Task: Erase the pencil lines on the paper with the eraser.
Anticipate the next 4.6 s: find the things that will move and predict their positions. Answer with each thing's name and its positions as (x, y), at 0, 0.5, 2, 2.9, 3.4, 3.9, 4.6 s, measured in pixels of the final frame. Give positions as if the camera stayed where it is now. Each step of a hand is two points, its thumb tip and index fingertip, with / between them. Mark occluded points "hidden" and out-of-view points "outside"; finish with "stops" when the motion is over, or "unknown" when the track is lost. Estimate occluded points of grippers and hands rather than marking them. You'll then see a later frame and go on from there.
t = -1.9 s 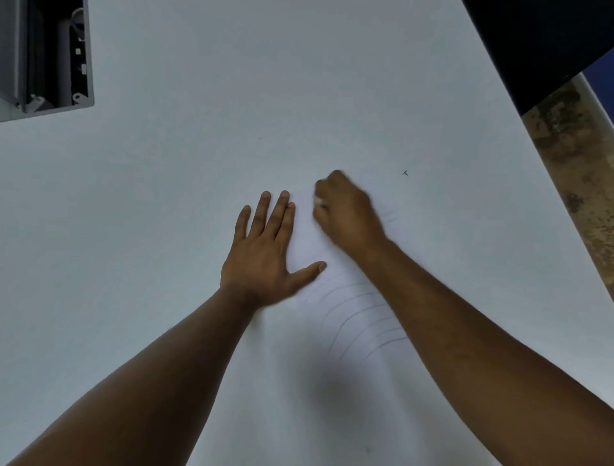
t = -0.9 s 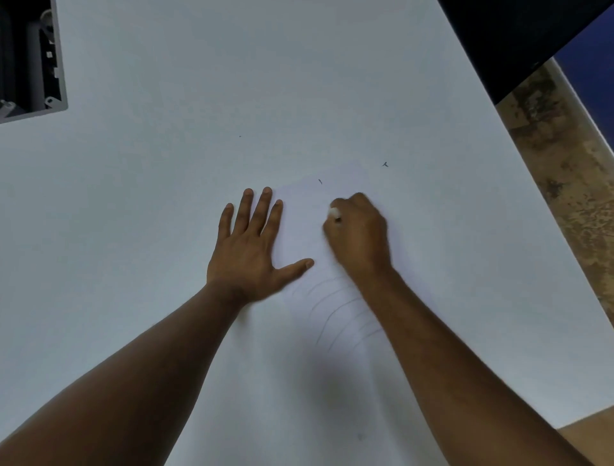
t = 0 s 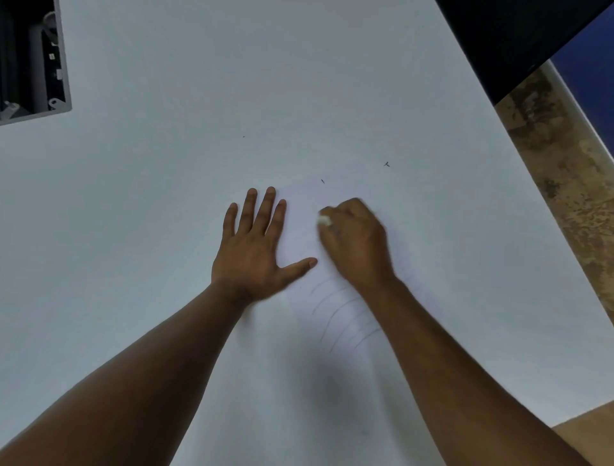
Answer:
small white eraser: (324, 221) (346, 218) (317, 227) (375, 213) (330, 226) (372, 214) (351, 193)
left hand: (312, 254)/(280, 197) (310, 254)/(279, 196) (311, 255)/(288, 200) (309, 247)/(274, 192) (324, 260)/(293, 203) (324, 259)/(291, 201) (324, 261)/(284, 200)
right hand: (329, 222)/(324, 219) (349, 221)/(346, 225) (324, 228)/(324, 232) (375, 215)/(370, 214) (337, 229)/(337, 231) (376, 218)/(376, 226) (359, 195)/(361, 204)

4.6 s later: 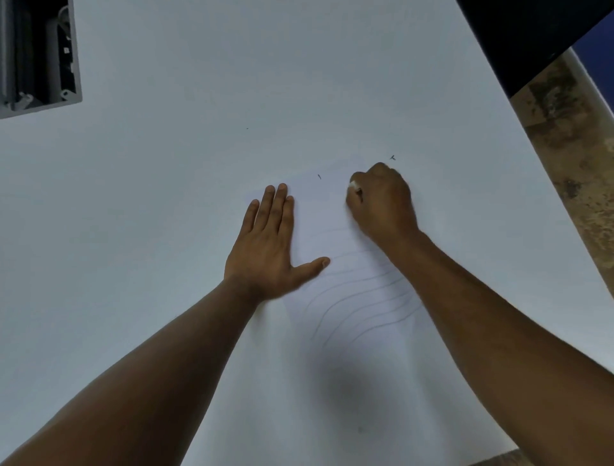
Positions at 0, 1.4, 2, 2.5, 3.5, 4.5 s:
small white eraser: (354, 186) (290, 251) (355, 215) (375, 210) (396, 209) (310, 231)
white paper sheet with pencil lines: (340, 252) (334, 255) (334, 258) (334, 262) (334, 267) (331, 269)
left hand: (324, 254)/(286, 192) (314, 274)/(278, 214) (321, 274)/(274, 210) (321, 275)/(275, 209) (323, 276)/(276, 209) (303, 256)/(260, 207)
right hand: (363, 188)/(364, 197) (292, 253)/(301, 263) (359, 220)/(362, 235) (380, 215)/(383, 230) (400, 210)/(405, 227) (307, 231)/(305, 227)

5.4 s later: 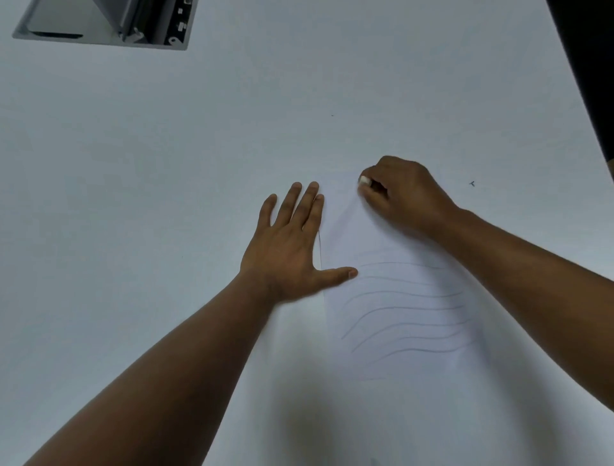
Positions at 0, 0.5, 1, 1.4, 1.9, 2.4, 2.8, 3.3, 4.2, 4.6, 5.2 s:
small white eraser: (366, 181) (398, 221) (368, 252) (333, 267) (349, 259) (407, 242) (377, 254) (450, 257) (379, 250) (435, 249) (413, 248)
white paper sheet with pencil lines: (391, 264) (388, 261) (388, 263) (385, 265) (385, 267) (383, 269) (376, 269) (375, 270) (383, 270) (379, 267) (378, 267)
left hand: (354, 264)/(316, 189) (351, 259)/(320, 190) (378, 301)/(350, 207) (356, 302)/(334, 215) (361, 302)/(333, 213) (364, 304)/(331, 210) (381, 282)/(356, 200) stops
right hand: (368, 182)/(368, 188) (393, 221)/(390, 224) (367, 254)/(368, 262) (330, 266)/(336, 281) (345, 257)/(345, 269) (405, 241)/(400, 249) (374, 252)/(379, 256) (450, 255)/(456, 268) (380, 245)/(386, 246) (431, 249)/(438, 256) (414, 248)/(418, 249)

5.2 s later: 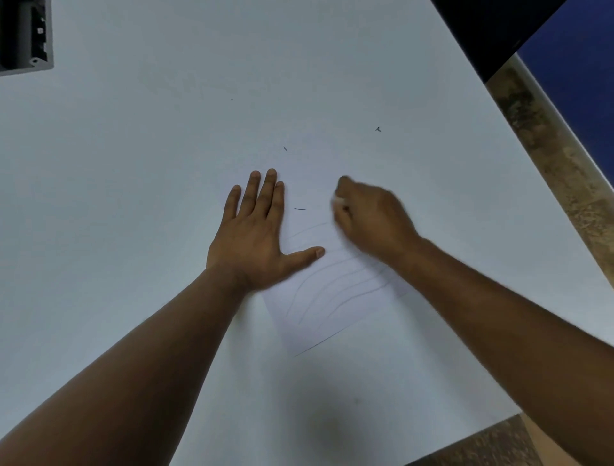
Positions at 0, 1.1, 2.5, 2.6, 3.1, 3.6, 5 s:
small white eraser: (340, 202) (327, 182) (266, 237) (270, 214) (260, 242) (320, 197) (282, 221)
white paper sheet with pencil lines: (314, 229) (306, 210) (306, 209) (306, 209) (303, 210) (306, 208) (301, 212)
left hand: (320, 243)/(277, 176) (293, 247)/(249, 176) (287, 250)/(251, 182) (294, 254)/(251, 182) (282, 247)/(250, 183) (294, 254)/(249, 179) (302, 256)/(264, 181)
right hand: (340, 201)/(344, 200) (327, 180)/(333, 186) (259, 237)/(266, 238) (263, 212)/(271, 214) (256, 242)/(265, 243) (316, 192)/(327, 199) (277, 221)/(282, 219)

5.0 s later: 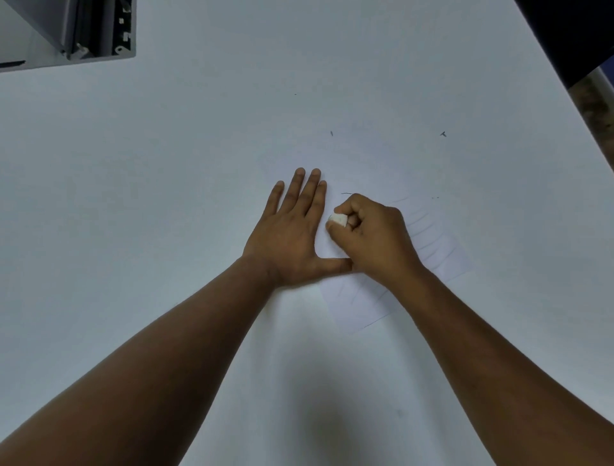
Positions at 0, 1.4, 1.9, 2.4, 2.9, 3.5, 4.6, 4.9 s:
small white eraser: (339, 220) (397, 206) (428, 192) (381, 212) (336, 235) (359, 224) (409, 204) (438, 192)
right hand: (333, 220)/(338, 219) (396, 199)/(401, 203) (425, 189)/(429, 195) (375, 209)/(378, 203) (334, 231)/(339, 230) (353, 214)/(359, 215) (404, 200)/(409, 206) (435, 185)/(438, 192)

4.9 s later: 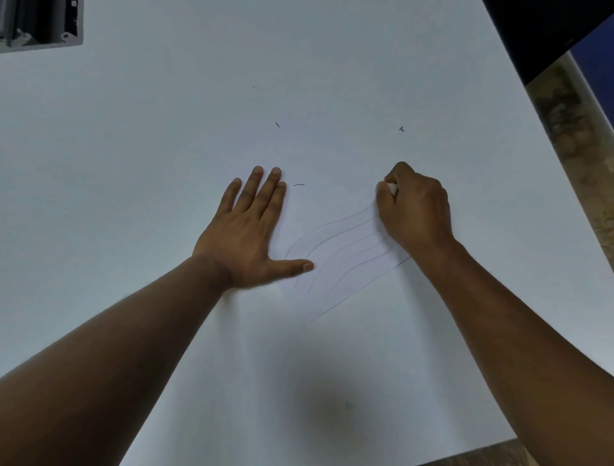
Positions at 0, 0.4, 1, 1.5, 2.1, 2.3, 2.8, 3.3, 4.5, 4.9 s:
small white eraser: (391, 188) (369, 203) (324, 198) (272, 250) (270, 244) (277, 236) (266, 253) (301, 221) (299, 232) (335, 213)
white paper sheet with pencil lines: (312, 205) (312, 205) (303, 198) (293, 200) stops
left hand: (311, 257)/(279, 175) (311, 257)/(280, 176) (304, 246)/(278, 173) (293, 268)/(259, 192) (296, 272)/(264, 195) (299, 272)/(263, 195) (288, 265)/(264, 195) (300, 272)/(263, 195) (300, 271)/(270, 195) (300, 272)/(269, 194)
right hand: (388, 182)/(391, 189) (364, 198)/(370, 204) (320, 197)/(318, 190) (267, 251)/(272, 250) (268, 243)/(272, 244) (274, 234)/(279, 237) (262, 249)/(272, 265) (300, 220)/(305, 233) (301, 232)/(301, 235) (337, 213)/(334, 217)

